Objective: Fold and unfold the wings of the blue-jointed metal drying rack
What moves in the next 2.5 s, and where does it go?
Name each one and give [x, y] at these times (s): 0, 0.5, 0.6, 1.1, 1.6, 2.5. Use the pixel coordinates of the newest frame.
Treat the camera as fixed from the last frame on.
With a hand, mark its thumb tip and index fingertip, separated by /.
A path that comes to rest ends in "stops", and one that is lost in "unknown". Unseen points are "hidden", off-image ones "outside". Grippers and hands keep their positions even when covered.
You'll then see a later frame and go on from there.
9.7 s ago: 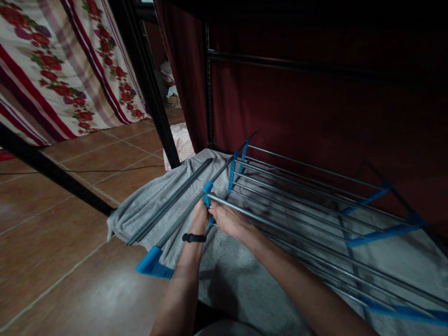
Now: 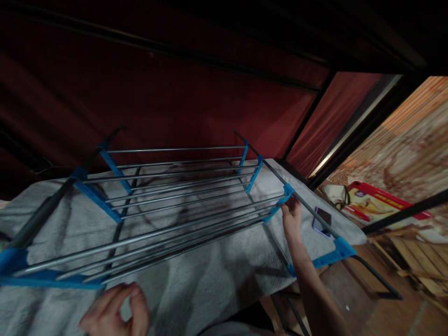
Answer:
right hand: [281, 205]/[286, 194] [279, 193]/[280, 195] [280, 192]/[280, 195] [281, 195]/[279, 196] [278, 193]/[278, 196] [276, 192]/[277, 196]

